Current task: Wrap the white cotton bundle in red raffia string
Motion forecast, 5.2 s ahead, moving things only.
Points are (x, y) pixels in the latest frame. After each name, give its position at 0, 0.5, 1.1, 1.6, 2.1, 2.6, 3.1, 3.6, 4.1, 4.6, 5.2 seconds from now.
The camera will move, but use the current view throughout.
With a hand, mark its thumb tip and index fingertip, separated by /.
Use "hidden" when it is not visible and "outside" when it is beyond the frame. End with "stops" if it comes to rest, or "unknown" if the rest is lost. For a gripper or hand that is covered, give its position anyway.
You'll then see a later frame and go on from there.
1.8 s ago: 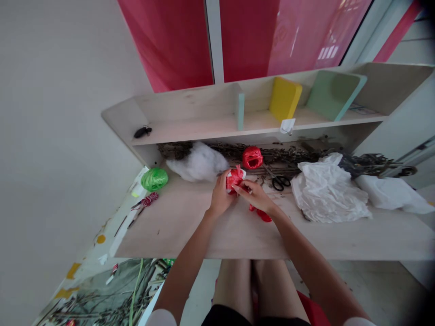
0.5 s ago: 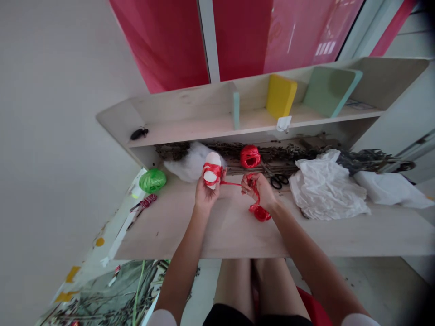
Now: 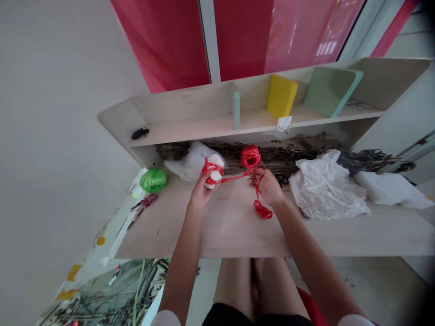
white cotton bundle with red wrapping: (214, 170) (219, 174) (224, 177) (226, 176) (233, 180) (223, 176) (233, 190) (234, 197) (238, 203) (238, 202) (230, 186)
loose red raffia string: (262, 208) (240, 181) (264, 208) (262, 207) (259, 213) (264, 207) (258, 195) (256, 202) (253, 206) (252, 201) (250, 184)
left hand: (211, 170)/(212, 167) (219, 175)/(216, 168) (227, 181)/(221, 169) (235, 186)/(223, 166) (236, 189)/(229, 170) (227, 184)/(220, 166) (237, 193)/(235, 177) (237, 190)/(241, 187) (240, 193)/(243, 193) (240, 193)/(242, 186) (230, 185)/(226, 171)
right hand: (258, 170)/(254, 171) (243, 182)/(243, 173) (243, 175)/(246, 186) (240, 179)/(243, 182) (237, 187)/(238, 180) (247, 182)/(245, 175) (280, 160)/(276, 159) (243, 190)/(239, 179) (235, 195)/(230, 185) (241, 183)/(243, 183) (276, 163)/(258, 165)

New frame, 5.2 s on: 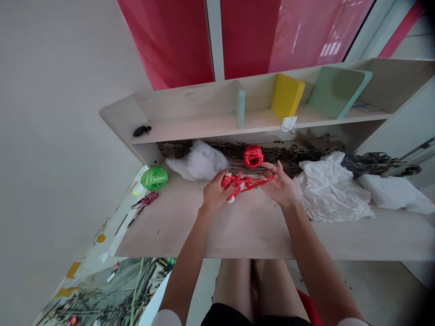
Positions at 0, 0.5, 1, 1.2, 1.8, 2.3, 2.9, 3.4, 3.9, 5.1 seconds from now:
white cotton bundle with red wrapping: (232, 186) (219, 180) (224, 204) (235, 220) (234, 219) (240, 214) (244, 216) (246, 215) (247, 211) (251, 209)
loose red raffia string: (253, 184) (312, 220) (348, 197) (313, 213) (326, 206) (319, 201) stops
left hand: (232, 184)/(228, 171) (219, 177)/(214, 167) (228, 190)/(230, 194) (242, 206)/(243, 208) (244, 210)/(244, 209) (247, 205)/(247, 203) (252, 214)/(250, 206) (253, 218)/(251, 193) (252, 217)/(245, 179) (253, 217)/(240, 174)
right hand: (280, 164)/(261, 165) (391, 145)/(369, 144) (337, 126)/(336, 127) (265, 179)/(262, 170) (254, 197)/(255, 196) (252, 181)/(255, 191) (250, 185)/(253, 195) (250, 185)/(256, 195) stops

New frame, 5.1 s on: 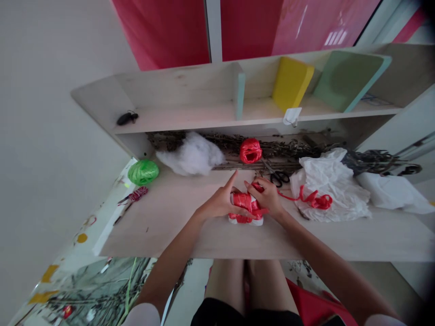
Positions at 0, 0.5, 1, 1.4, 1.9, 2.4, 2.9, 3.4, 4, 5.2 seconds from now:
white cotton bundle with red wrapping: (246, 208) (252, 202) (256, 198) (249, 193) (235, 182) (227, 177) (225, 177) (228, 178) (227, 178) (224, 176)
left hand: (249, 217)/(236, 170) (253, 216)/(253, 176) (251, 206)/(258, 194) (253, 203)/(249, 183) (228, 174)/(235, 171) (223, 174)/(237, 174) (222, 175)/(237, 174) (222, 174)/(239, 176) (224, 176)/(238, 176) (219, 171)/(232, 171)
right hand: (245, 183)/(254, 193) (248, 186)/(251, 192) (256, 176)/(260, 184) (257, 176)/(258, 172) (253, 180)/(252, 186) (249, 184)/(247, 181) (252, 181)/(252, 190) (251, 183)/(253, 196) (245, 190)/(247, 188) (254, 180)/(257, 195)

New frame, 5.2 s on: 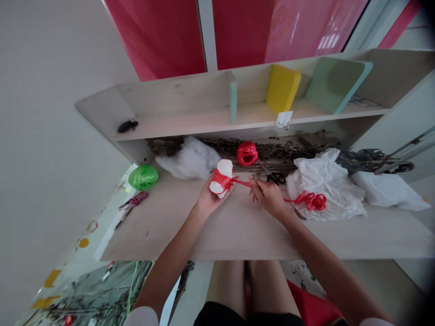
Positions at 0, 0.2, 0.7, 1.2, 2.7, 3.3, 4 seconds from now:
white cotton bundle with red wrapping: (222, 178) (227, 180) (234, 184) (233, 186) (226, 181) (229, 184) (237, 184)
left hand: (216, 174)/(230, 174) (219, 173)/(231, 174) (226, 173)/(229, 180) (237, 185)/(228, 177) (221, 172)/(223, 169) (233, 178)/(225, 177) (244, 193)/(230, 175)
right hand: (250, 182)/(254, 197) (250, 181)/(254, 198) (250, 181)/(252, 200) (243, 187)/(254, 202) (252, 179)/(258, 192) (249, 182)/(253, 197) (250, 183)/(250, 197)

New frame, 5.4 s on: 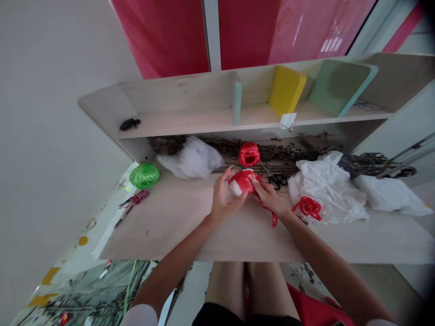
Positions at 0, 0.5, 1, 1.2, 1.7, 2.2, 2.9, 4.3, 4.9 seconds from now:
white cotton bundle with red wrapping: (243, 184) (237, 188) (223, 179) (219, 178) (220, 178) (217, 177) (220, 178) (228, 182) (220, 180)
loose red raffia string: (308, 207) (308, 208) (309, 208) (308, 207) (305, 195) stops
right hand: (250, 181)/(256, 196) (245, 190)/(252, 200) (242, 192)/(243, 188) (248, 185)/(249, 190) (251, 182)/(249, 188) (248, 189)/(242, 191) (246, 187)/(248, 196) (250, 183)/(253, 189) (241, 196)/(242, 192)

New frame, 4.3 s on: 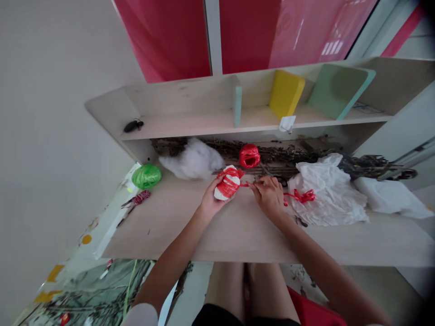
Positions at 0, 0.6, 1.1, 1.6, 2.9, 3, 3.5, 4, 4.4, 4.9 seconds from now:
white cotton bundle with red wrapping: (228, 183) (220, 181) (219, 180) (222, 181) (222, 176) (220, 175) (215, 174) (215, 174) (235, 183) (240, 189)
loose red raffia string: (303, 196) (303, 196) (302, 193) (295, 193) (297, 195) (297, 195) (297, 194) stops
left hand: (222, 177)/(226, 173) (216, 173)/(220, 167) (215, 172)/(217, 169) (221, 174)/(222, 170) (228, 181)/(219, 170) (226, 179)/(216, 170) (219, 172)/(210, 169) (218, 173)/(209, 169) (239, 189)/(233, 177) (244, 202)/(239, 180)
right hand: (250, 184)/(253, 191) (241, 197)/(242, 193) (246, 189)/(245, 191) (245, 188)/(248, 200) (246, 188)/(251, 192) (247, 187)/(251, 193) (253, 183)/(254, 195) (249, 189)/(249, 198) (246, 188)/(251, 203) (246, 189)/(250, 203)

